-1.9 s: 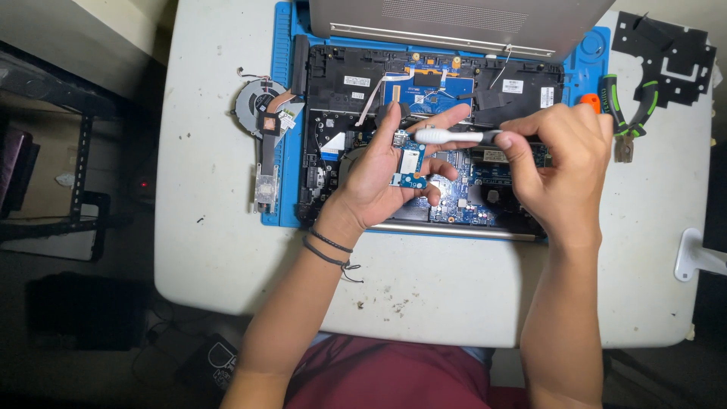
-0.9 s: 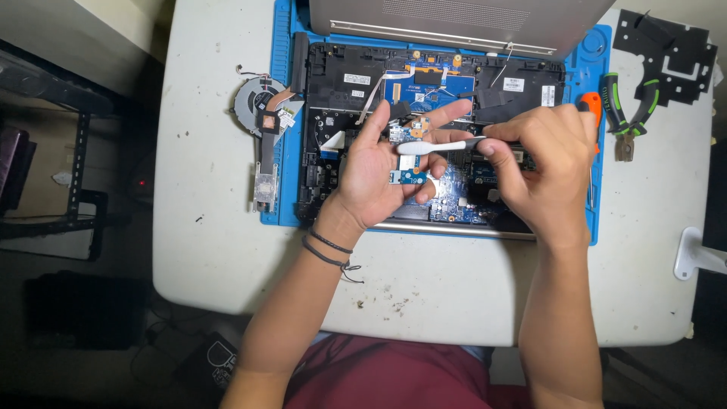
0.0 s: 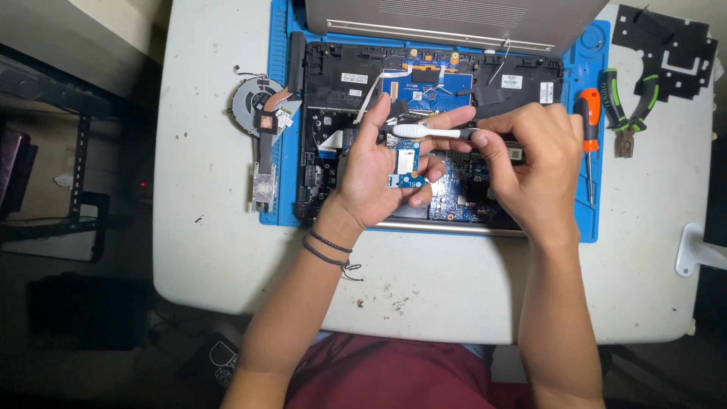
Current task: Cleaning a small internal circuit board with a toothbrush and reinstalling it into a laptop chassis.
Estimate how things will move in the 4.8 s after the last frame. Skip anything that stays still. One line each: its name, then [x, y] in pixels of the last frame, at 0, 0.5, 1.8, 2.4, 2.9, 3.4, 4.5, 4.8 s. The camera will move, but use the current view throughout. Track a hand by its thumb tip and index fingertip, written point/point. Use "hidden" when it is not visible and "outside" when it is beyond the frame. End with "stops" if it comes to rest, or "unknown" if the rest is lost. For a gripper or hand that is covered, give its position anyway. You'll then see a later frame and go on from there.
white and black toothbrush: [466, 134] [464, 144] [463, 153] [469, 166] [472, 156] [472, 140] [490, 121] [478, 136]
small blue circuit board: [404, 159] [398, 156] [399, 145] [399, 150] [398, 150] [405, 149] [402, 156] [400, 154]
left hand: [386, 92]/[472, 114] [393, 98]/[459, 109] [378, 90]/[442, 112] [374, 92]/[441, 124] [375, 91]/[439, 122] [378, 90]/[456, 116] [375, 95]/[458, 137] [371, 94]/[457, 111]
right hand: [483, 125]/[486, 141] [478, 135]/[484, 145] [475, 142]/[485, 157] [479, 155]/[493, 165] [483, 146]/[495, 156] [489, 128]/[494, 142] [505, 115]/[507, 131] [495, 125]/[502, 138]

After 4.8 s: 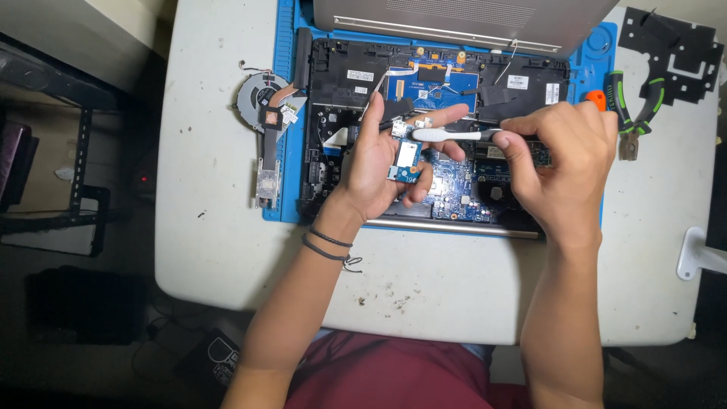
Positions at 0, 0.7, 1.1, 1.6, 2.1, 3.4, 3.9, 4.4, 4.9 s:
white and black toothbrush: [485, 135] [487, 131] [467, 138] [491, 126] [468, 141] [470, 139] [489, 131] [469, 150] [459, 159]
left hand: [380, 91]/[465, 110] [371, 90]/[469, 101] [382, 92]/[475, 114] [389, 93]/[466, 108] [392, 92]/[470, 118] [388, 93]/[479, 129] [375, 90]/[472, 122] [378, 89]/[461, 114] [382, 88]/[460, 109]
right hand: [503, 125]/[509, 138] [507, 122]/[511, 138] [485, 130]/[491, 142] [512, 119]/[516, 135] [485, 131]/[492, 145] [490, 130]/[492, 140] [511, 123]/[514, 139] [484, 140]/[492, 153] [471, 147]/[481, 157]

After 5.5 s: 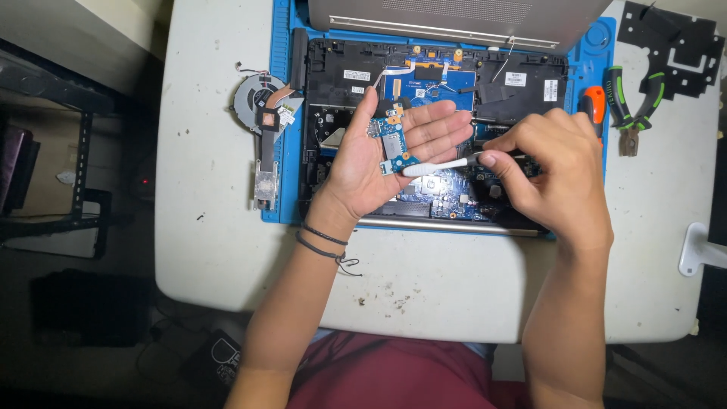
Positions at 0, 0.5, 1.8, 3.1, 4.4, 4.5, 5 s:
white and black toothbrush: [473, 160] [471, 155] [486, 129] [476, 146] [487, 135] [478, 144] [476, 158]
small blue circuit board: [392, 143] [393, 144] [406, 156] [401, 159] [400, 159] [402, 160] [403, 155]
left hand: [372, 87]/[454, 109] [372, 85]/[458, 110] [392, 91]/[471, 126] [350, 91]/[469, 124] [373, 90]/[469, 112] [375, 89]/[473, 117] [395, 94]/[462, 115]
right hand: [486, 148]/[497, 160] [485, 143]/[496, 157] [509, 119]/[512, 136] [490, 137]/[496, 149] [507, 125]/[515, 142] [492, 134]/[500, 148] [492, 147]/[503, 163]

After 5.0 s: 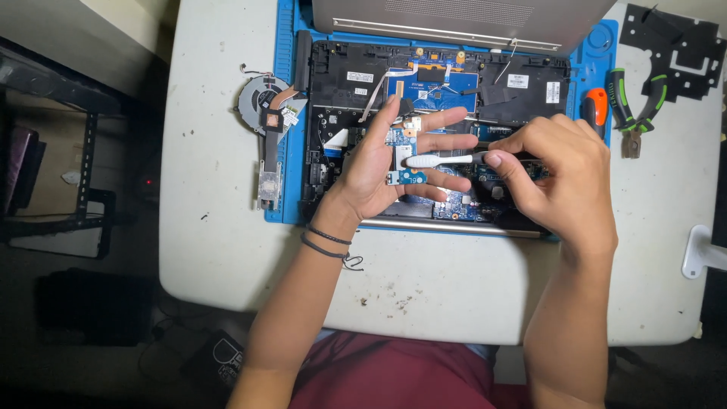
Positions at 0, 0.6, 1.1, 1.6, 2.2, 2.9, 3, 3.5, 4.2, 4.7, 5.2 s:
white and black toothbrush: [477, 158] [477, 156] [466, 160] [466, 151] [476, 163] [492, 136] [505, 125] [491, 124] hidden hidden hidden
small blue circuit board: [404, 155] [403, 155] [407, 155] [408, 153] [399, 147] [402, 148] [395, 145] [361, 123] [424, 130] [429, 141] [429, 135]
left hand: [396, 94]/[463, 115] [397, 95]/[466, 123] [401, 98]/[467, 121] [402, 98]/[462, 126] [384, 88]/[418, 127] [389, 93]/[423, 129] [379, 87]/[418, 125] [342, 81]/[373, 91] [396, 105]/[416, 99] [405, 112]/[425, 105] [420, 136]/[424, 78]
right hand: [493, 147]/[504, 162] [490, 146]/[503, 159] [481, 148]/[490, 159] [480, 138]/[494, 154] [487, 154]/[498, 164] [510, 126]/[520, 142] [525, 119]/[531, 137] [509, 125]/[506, 124] [427, 153]/[439, 116] [458, 137]/[454, 124] [447, 146]/[450, 134]

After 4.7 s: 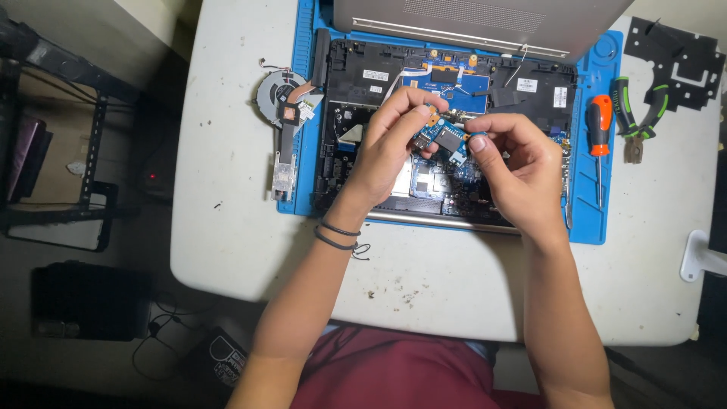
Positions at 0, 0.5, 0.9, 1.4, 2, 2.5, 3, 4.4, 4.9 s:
small blue circuit board: [446, 137] [447, 131] [449, 135] [448, 138] [463, 133] [464, 134] [464, 133] [452, 114] [451, 115]
left hand: [425, 108]/[443, 103] [440, 130]/[445, 76] [445, 130]/[448, 86] [449, 129]/[450, 90] [446, 134]/[451, 120] [460, 148]/[453, 143] [456, 140]/[450, 153] [442, 126]/[439, 135] [438, 123]/[437, 128]
right hand: [474, 135]/[471, 122] [463, 143]/[466, 132] [462, 145]/[469, 128] [460, 149]/[464, 131] [482, 132]/[479, 116] [491, 125]/[497, 108] [474, 132]/[482, 101] [455, 141]/[466, 122] [459, 144]/[465, 121]

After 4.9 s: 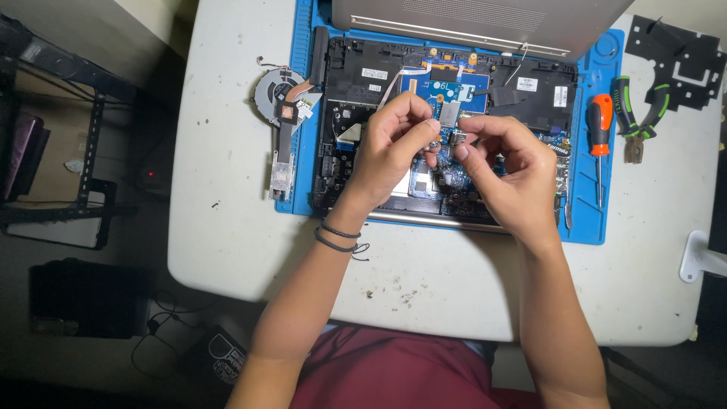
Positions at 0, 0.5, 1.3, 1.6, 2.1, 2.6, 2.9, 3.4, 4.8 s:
small blue circuit board: [450, 115] [466, 137] [469, 153] [451, 132] [450, 136] [449, 134] [448, 134] [451, 133] hidden
left hand: [437, 123]/[435, 129] [455, 141]/[465, 147] [459, 151]/[490, 149] [435, 131]/[476, 129] [435, 133]/[473, 136] [445, 132]/[465, 129] [448, 137]/[442, 148] [451, 140]/[428, 158] [456, 154]/[466, 151]
right hand: [458, 144]/[465, 121] [480, 132]/[486, 96] [483, 129]/[482, 108] [449, 171]/[479, 95] [442, 164]/[474, 102] [439, 168]/[474, 101] [436, 173]/[467, 113] [449, 157]/[473, 129] [386, 192]/[410, 160]

